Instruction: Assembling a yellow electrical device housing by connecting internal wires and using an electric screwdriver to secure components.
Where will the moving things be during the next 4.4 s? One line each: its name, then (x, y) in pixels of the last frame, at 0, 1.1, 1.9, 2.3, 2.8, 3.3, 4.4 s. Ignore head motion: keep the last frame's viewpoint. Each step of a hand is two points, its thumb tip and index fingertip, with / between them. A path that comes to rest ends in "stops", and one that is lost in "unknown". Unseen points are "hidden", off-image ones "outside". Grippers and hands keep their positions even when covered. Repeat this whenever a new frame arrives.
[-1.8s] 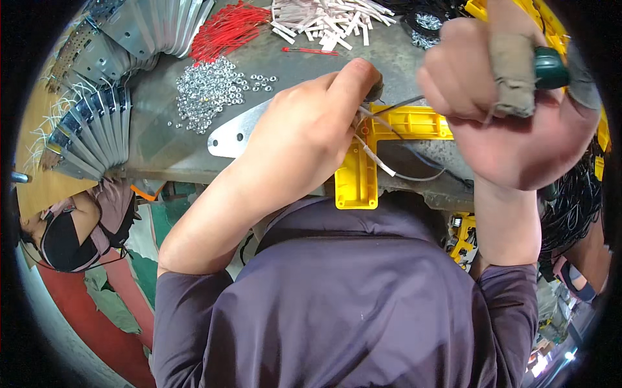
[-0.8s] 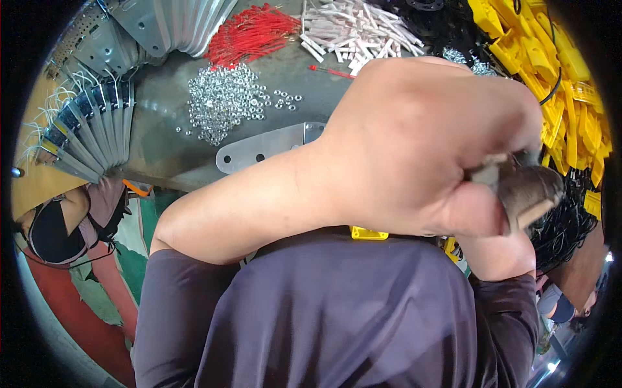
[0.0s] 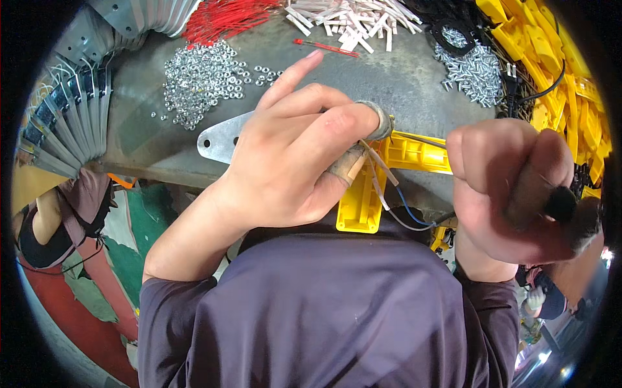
green-handled manual screwdriver: (556, 202) (548, 204) (555, 52) (434, 33) stops
yellow housing half with wiring: (374, 160) (375, 168) (395, 181) (374, 176) (375, 171) (394, 178) (434, 179)
perforated metal heating plate: (225, 138) (226, 144) (235, 143) (228, 145) (235, 141) (298, 144) (297, 127)
black power cord: (445, 217) (445, 217) (445, 217) (445, 217) (511, 191) (521, 187) (507, 149)
left hand: (348, 151)/(376, 119) (342, 138)/(366, 113) (340, 138)/(367, 112) (338, 140)/(373, 107) (340, 161)/(378, 93) (290, 173)/(324, 88) (375, 180)/(402, 158)
right hand: (601, 222)/(521, 214) (599, 227)/(519, 217) (528, 35)/(515, 32) (413, 188)/(416, 161) (416, 158)/(399, 139) (430, 173)/(442, 129) (473, 180)/(479, 170)

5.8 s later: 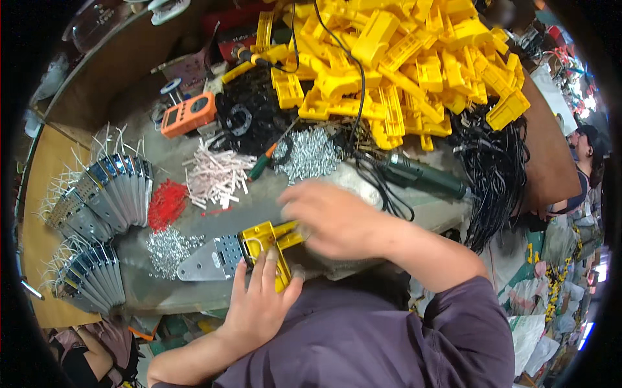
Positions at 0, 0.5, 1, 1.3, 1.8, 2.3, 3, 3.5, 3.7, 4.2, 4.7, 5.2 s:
yellow housing half with wiring: (269, 244) (272, 241) (272, 241) (274, 238) (272, 234) (283, 238) hidden hidden hidden hidden hidden hidden
perforated metal heating plate: (214, 260) (214, 260) (214, 260) (214, 260) (214, 260) (214, 260) (214, 260) (201, 257) (204, 256) (227, 256) stops
yellow housing cover half: hidden hidden hidden hidden (315, 269) (387, 189) (289, 236) (277, 247) (275, 242) (313, 241) stops
left hand: (287, 297)/(292, 274) (286, 299)/(290, 273) (285, 297)/(290, 275) (286, 296)/(294, 273) (284, 295)/(287, 262) (292, 292)/(301, 275) (289, 319)/(298, 313) (271, 293)/(289, 258) (280, 293)/(287, 256) (311, 294)/(320, 259) (308, 292)/(319, 258) (305, 298)/(319, 263)
right hand: (305, 227)/(290, 218) (514, 106)/(526, 106) (487, 61)/(495, 56) (527, 113)/(509, 96) (346, 270)/(324, 238) (350, 202)/(338, 172) (303, 234)/(291, 220) (295, 238)/(284, 222) (302, 235)/(291, 222) (346, 116)/(339, 112) (352, 176)/(344, 173) (324, 202)/(314, 188)

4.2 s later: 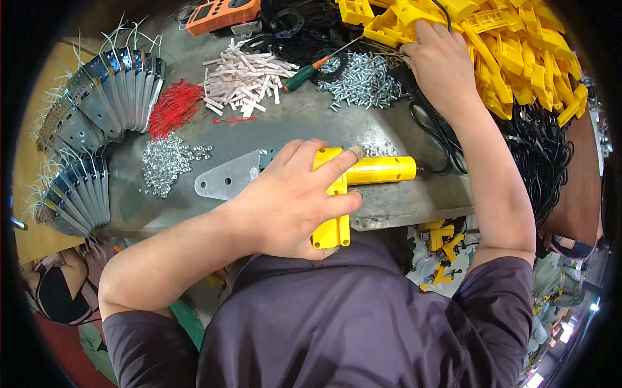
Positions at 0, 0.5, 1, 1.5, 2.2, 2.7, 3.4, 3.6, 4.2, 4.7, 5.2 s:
perforated metal heating plate: (238, 175) (237, 175) (237, 178) (235, 194) (241, 179) (242, 178) (242, 177) (237, 178) (239, 179) (258, 174) (258, 174)
yellow housing cover half: (342, 179) (339, 180) (338, 179) (334, 194) (342, 178) (348, 183) (348, 185) (345, 185) (341, 186) (336, 188) (336, 188)
left hand: (326, 242)/(349, 203) (324, 239)/(349, 201) (318, 244)/(346, 207) (321, 259)/(339, 228) (328, 245)/(354, 209) (336, 245)/(353, 209) (332, 238)/(356, 204) (331, 239)/(351, 208) (329, 240)/(353, 205) (331, 113)/(321, 87) (334, 106)/(337, 84)
right hand: (416, 56)/(408, 49) (409, 120)/(401, 113) (368, 138)/(360, 119) (386, 141)/(374, 115) (370, 156)/(359, 133) (407, 54)/(395, 37) (413, 128)/(404, 106) (411, 166)/(403, 145) (375, 158)/(364, 130) (377, 114)/(355, 97) (364, 247)/(345, 211)

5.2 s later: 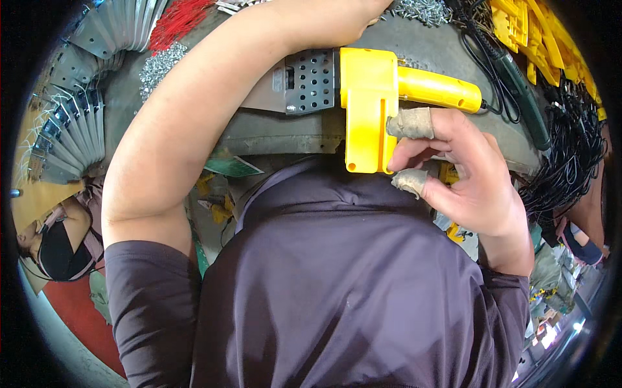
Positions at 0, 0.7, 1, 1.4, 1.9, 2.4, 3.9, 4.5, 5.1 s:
perforated metal heating plate: (280, 87) (280, 87) (280, 87) (280, 87) (280, 87) (280, 87) (280, 87) (280, 87) (248, 78)
dark green electric screwdriver: (521, 97) (521, 97) (521, 97) (521, 97) (521, 97) (521, 97) (521, 97) (521, 97) (547, 92)
left hand: (374, 18)/outside (319, 177)/(339, 155) (326, 188)/(352, 159) (327, 172)/(361, 140) (341, 181)/(356, 139) (340, 178)/(360, 138) (370, 20)/outside (364, 73)/(385, 32) (344, 169)/(396, 128)
right hand: (405, 179)/(392, 126) (410, 36)/(404, 20) (463, 97)/(451, 77) (459, 103)/(445, 71) (465, 93)/(448, 64) (464, 97)/(451, 60) (457, 134)/(461, 111) (456, 131)/(465, 101) (530, 124)/(557, 99)

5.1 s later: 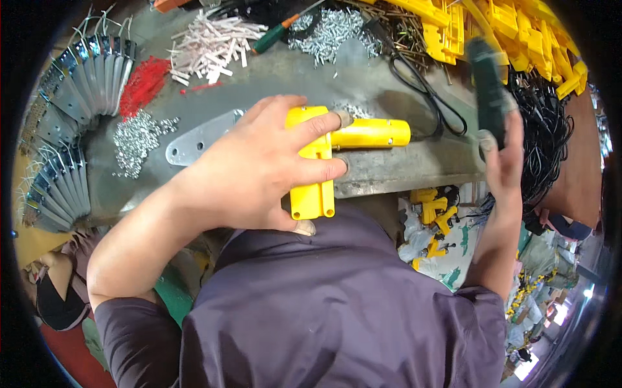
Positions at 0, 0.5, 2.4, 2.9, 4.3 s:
perforated metal heating plate: (204, 139) (207, 142) (213, 124) (221, 117) (225, 120)
yellow housing cover half: (321, 147) (325, 149) (336, 105) (344, 106) (341, 102)
dark green electric screwdriver: (488, 92) (503, 132) (498, 158) (448, 191) (310, 227)
left hand: (294, 213)/(333, 169) (312, 208)/(339, 168) (331, 170)/(356, 123) (319, 157)/(362, 115) (335, 167)/(358, 97)
right hand: (479, 129)/(503, 94) (517, 141)/(499, 121) (509, 135)/(463, 74) (423, 211)/(400, 102) (320, 223)/(310, 197)

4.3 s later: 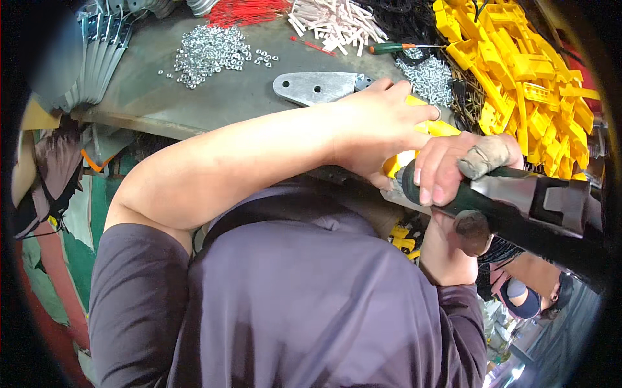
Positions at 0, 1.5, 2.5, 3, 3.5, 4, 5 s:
perforated metal heating plate: (321, 87) (358, 143) (321, 135) (347, 158) (342, 155) (337, 159) (338, 158)
yellow housing cover half: (420, 131) (410, 165) stops
dark green electric screwdriver: (505, 206) (500, 184) (484, 168) stops
left hand: (387, 176)/(434, 135) (373, 179)/(404, 109) (264, 61)/(286, 30) (354, 126)/(391, 88) (348, 127)/(387, 86) (353, 133)/(372, 104) (354, 131)/(371, 106)
right hand: (472, 209)/(450, 192) (530, 196)/(518, 177) (517, 177)/(506, 156) (517, 175)/(506, 159) (519, 180)/(508, 160) stops

